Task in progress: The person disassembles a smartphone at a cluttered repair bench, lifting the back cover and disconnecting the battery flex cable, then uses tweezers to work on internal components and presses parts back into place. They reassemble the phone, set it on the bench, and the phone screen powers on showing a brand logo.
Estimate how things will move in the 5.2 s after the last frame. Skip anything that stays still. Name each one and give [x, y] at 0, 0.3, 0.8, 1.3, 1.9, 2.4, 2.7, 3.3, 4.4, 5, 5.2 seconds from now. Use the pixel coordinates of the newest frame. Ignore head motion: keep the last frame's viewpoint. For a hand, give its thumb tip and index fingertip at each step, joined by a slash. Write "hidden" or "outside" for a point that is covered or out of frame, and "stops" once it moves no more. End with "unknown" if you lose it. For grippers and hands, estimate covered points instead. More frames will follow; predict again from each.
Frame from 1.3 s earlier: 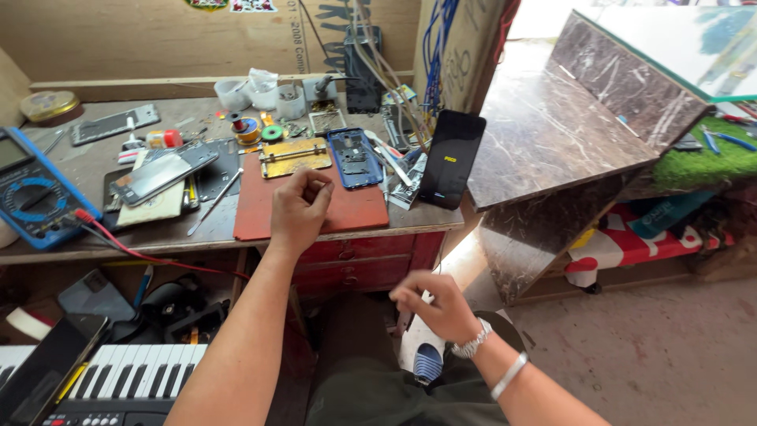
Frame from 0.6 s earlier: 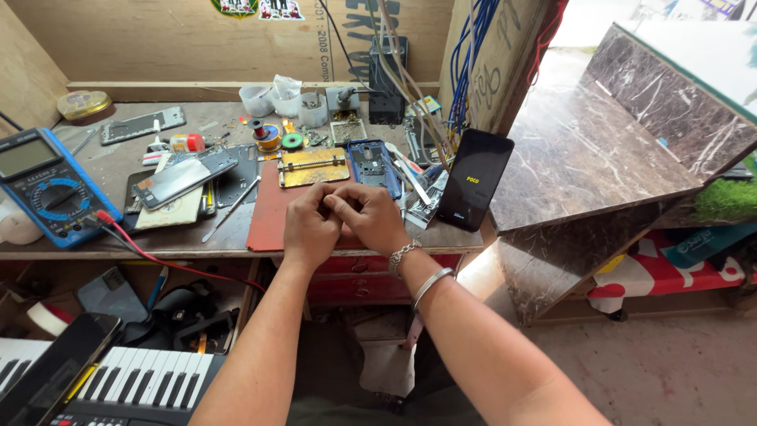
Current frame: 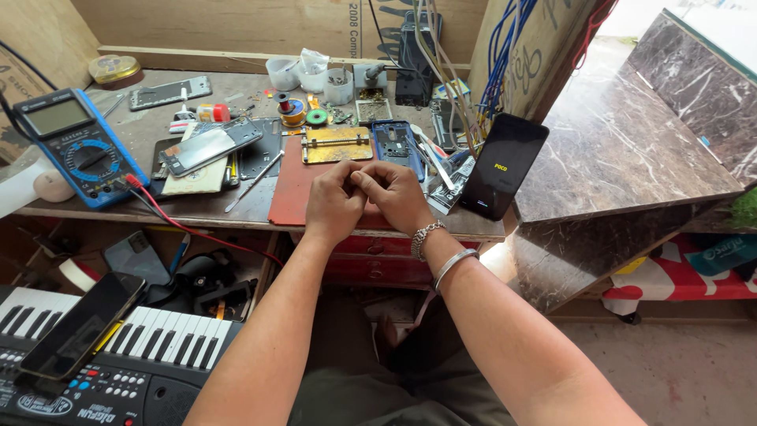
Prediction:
left hand: [368, 169]/[369, 167] [369, 170]/[369, 165] [371, 169]/[370, 165] [345, 197]/[343, 177] [322, 216]/[320, 210] [324, 220]/[316, 214] [322, 225]/[307, 217] [323, 226]/[309, 220] [270, 211]/[272, 183] [280, 216]/[291, 207] [280, 219]/[290, 209]
right hand: [349, 170]/[348, 175] [349, 170]/[349, 176] [351, 170]/[351, 176] [362, 168]/[360, 173] [361, 177]/[363, 182] [362, 177]/[363, 183] [362, 177]/[364, 182] [355, 185]/[355, 183] stops

